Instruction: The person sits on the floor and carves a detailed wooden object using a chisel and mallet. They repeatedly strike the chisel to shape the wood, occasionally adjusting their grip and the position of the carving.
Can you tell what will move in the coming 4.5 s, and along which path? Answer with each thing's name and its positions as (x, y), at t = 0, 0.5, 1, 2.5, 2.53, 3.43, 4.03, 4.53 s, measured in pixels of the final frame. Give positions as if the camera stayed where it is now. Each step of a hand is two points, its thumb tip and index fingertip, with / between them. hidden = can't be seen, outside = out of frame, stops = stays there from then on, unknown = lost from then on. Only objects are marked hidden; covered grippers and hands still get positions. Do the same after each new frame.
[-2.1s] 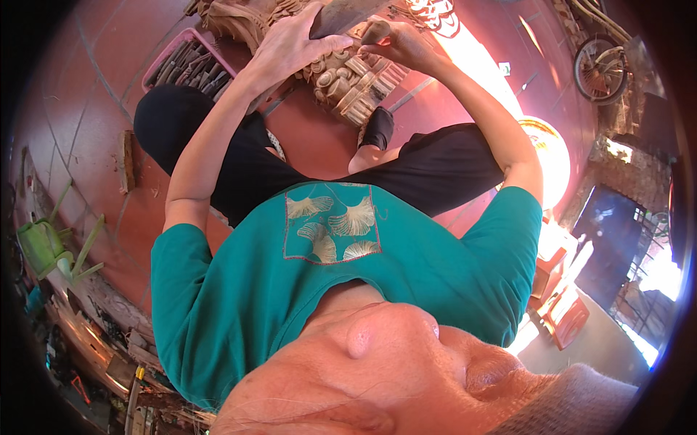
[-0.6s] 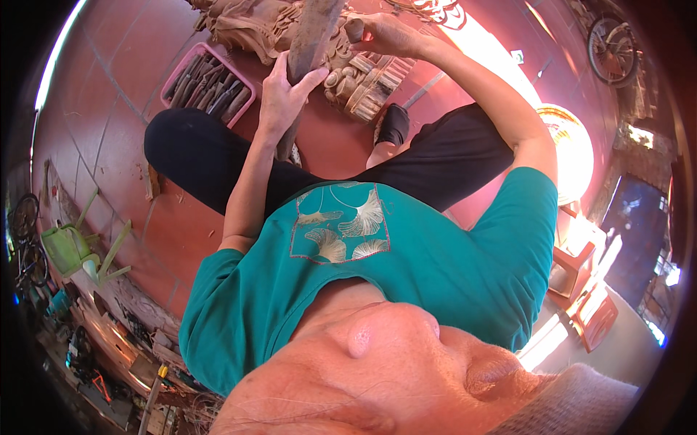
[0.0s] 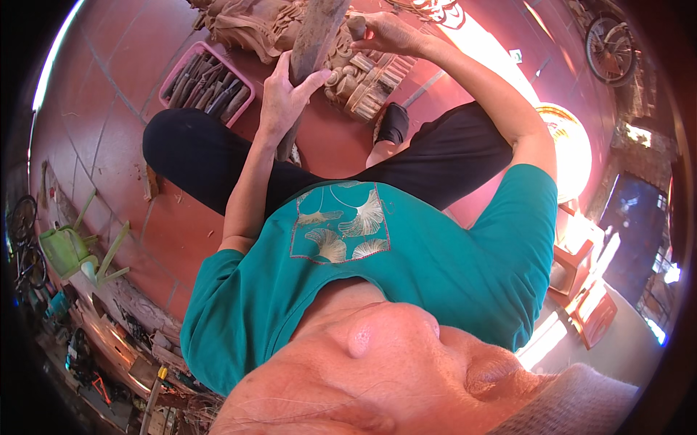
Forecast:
long wooden mallet stick: (308, 52) (312, 56) (314, 59) (296, 55) (294, 55) (285, 53) (292, 54) (293, 54)
wood-handled carving chisel: (356, 26) (357, 28) (355, 32) (369, 21) (369, 21) (348, 19) stops
left hand: (328, 72)/(309, 59) (332, 75)/(312, 58) (333, 76)/(311, 56) (322, 67)/(304, 61) (320, 66)/(302, 61) (306, 56)/(296, 58) (317, 63)/(301, 60) (316, 64)/(301, 58)
right hand: (352, 45)/(357, 35) (352, 46)/(356, 34) (351, 46)/(356, 35) (364, 26)/(371, 17) (364, 26)/(371, 16) (347, 27)/(356, 13) (337, 32)/(344, 21) (342, 34)/(345, 23)

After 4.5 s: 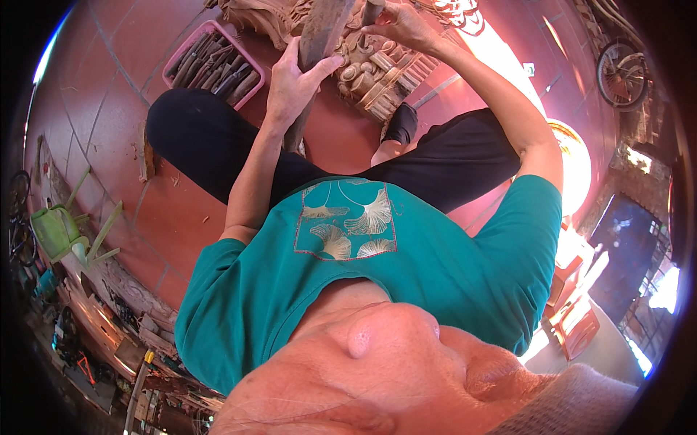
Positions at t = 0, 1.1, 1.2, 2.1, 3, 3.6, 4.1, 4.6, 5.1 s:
long wooden mallet stick: (315, 46) (318, 48) (322, 49) (322, 50) (322, 50) (316, 49) (329, 57) (327, 51) (319, 48)
wood-handled carving chisel: (369, 16) (362, 22) (367, 20) (370, 22) (372, 23) (372, 25) (372, 26) (372, 28) (397, 22)
left hand: (339, 59)/(321, 49) (342, 66)/(320, 47) (342, 66)/(322, 46) (343, 66)/(322, 42) (341, 71)/(316, 52) (336, 68)/(312, 49) (343, 72)/(322, 56) (342, 70)/(317, 49) (339, 65)/(315, 52)
right hand: (365, 29)/(369, 18) (354, 37)/(363, 27) (357, 36)/(365, 26) (362, 36)/(369, 26) (367, 38)/(375, 32) (366, 41)/(372, 33) (373, 42)/(367, 38) (367, 42)/(367, 33) (385, 36)/(388, 29)

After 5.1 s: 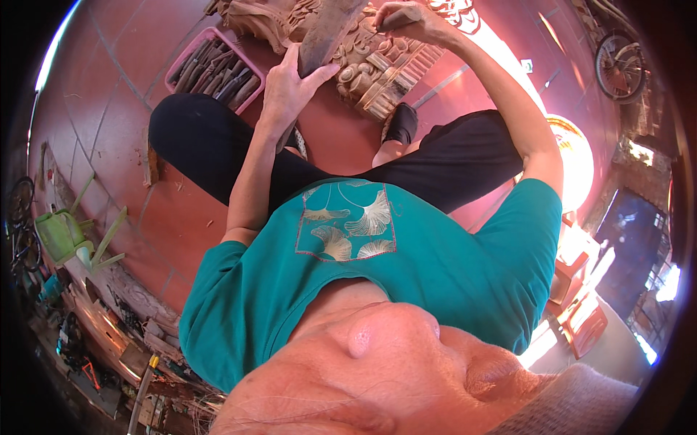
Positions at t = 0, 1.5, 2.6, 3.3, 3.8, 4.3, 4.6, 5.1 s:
wood-handled carving chisel: (392, 22) (379, 20) (369, 29) (379, 21) (389, 26) (390, 30) stops
right hand: (381, 36)/(383, 29) (377, 31)/(373, 21) (374, 39)/(364, 27) (372, 39)/(369, 27) (377, 41)/(381, 31) (377, 46)/(378, 39) stops

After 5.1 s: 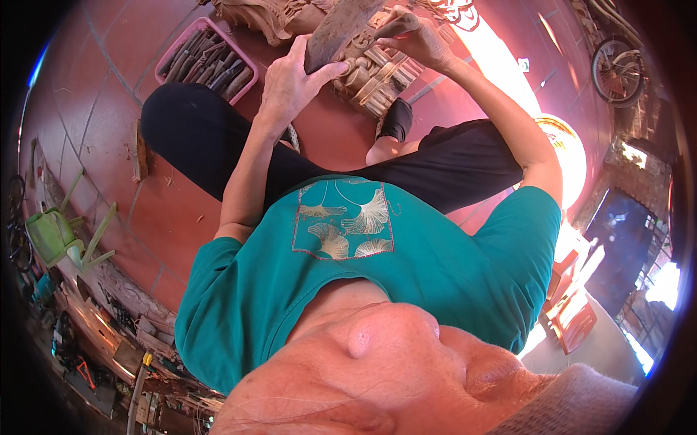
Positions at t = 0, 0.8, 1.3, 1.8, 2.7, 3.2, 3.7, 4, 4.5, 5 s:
long wooden mallet stick: (325, 46) (354, 13) (361, 34) (355, 14) (348, 13) (374, 44) (362, 44) (352, 14) (347, 10) (367, 41)
wood-handled carving chisel: (392, 28) (384, 32) (388, 36) (392, 41) (396, 61) (410, 63) (397, 54) (389, 49) (391, 52) (405, 58)
left hand: (346, 64)/(316, 39) (359, 44)/outside (356, 57)/(347, 14) (354, 42)/(334, 5) (348, 41)/(324, 9) (357, 70)/(361, 24) (344, 62)/(344, 27) (340, 39)/(332, 3) (338, 34)/outside (348, 65)/(349, 28)
right hand: (377, 41)/(378, 34) (371, 44)/(372, 35) (370, 45)/(364, 26) (374, 48)/(377, 39) (376, 61)/(382, 52) (377, 62)/(383, 50) (374, 54)/(382, 41) (372, 55)/(374, 44) (372, 56)/(377, 45) (375, 59)/(380, 47)

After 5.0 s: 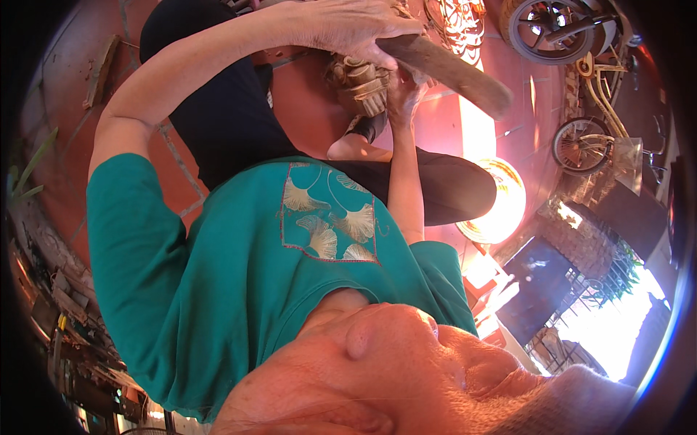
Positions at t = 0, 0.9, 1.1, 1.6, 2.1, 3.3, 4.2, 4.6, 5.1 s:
long wooden mallet stick: (412, 51) (413, 19) (411, 29) (404, 47) (407, 16) (395, 45) (406, 20) (406, 20) (394, 22)
wood-handled carving chisel: (415, 74) (406, 64) (406, 63) (407, 68) (400, 53) hidden (408, 47) (397, 45) (399, 44)
left hand: (384, 63)/(400, 31) (388, 34)/outside (387, 48)/(397, 12) (371, 56)/(389, 26) (381, 32)/outside (366, 52)/(384, 21) (378, 37)/(392, 3) (374, 32)/outside (372, 32)/outside
right hand: (387, 63)/(397, 55) (385, 58)/(398, 54) (384, 56)/(398, 53) (385, 56)/(398, 44) (384, 53)/(391, 44) (386, 52)/(398, 46) (384, 44)/(398, 41) (375, 38)/(388, 28) (378, 35)/(393, 30)

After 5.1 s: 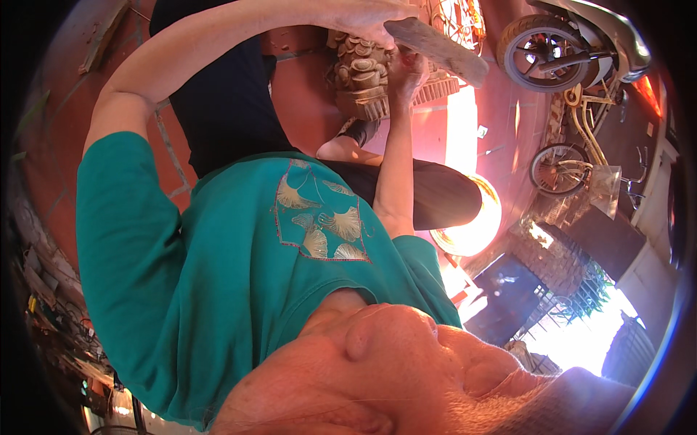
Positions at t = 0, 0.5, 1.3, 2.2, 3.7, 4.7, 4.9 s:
long wooden mallet stick: (414, 35) (420, 31) (426, 23) (402, 1) (393, 9) (412, 6) (419, 24)
wood-handled carving chisel: (406, 55) (406, 53) (411, 51) (442, 60) (429, 26) (422, 35) hidden
left hand: (392, 41)/(405, 12) (393, 42)/(394, 10) (406, 39)/(403, 4) (420, 18)/outside (432, 21)/outside (426, 29)/outside (407, 39)/(408, 3)
right hand: (388, 44)/(403, 42) (387, 48)/(400, 43) (391, 45)/(407, 43) (426, 48)/(439, 52) (415, 19)/(433, 7) (407, 32)/(416, 29) (403, 33)/(412, 30)

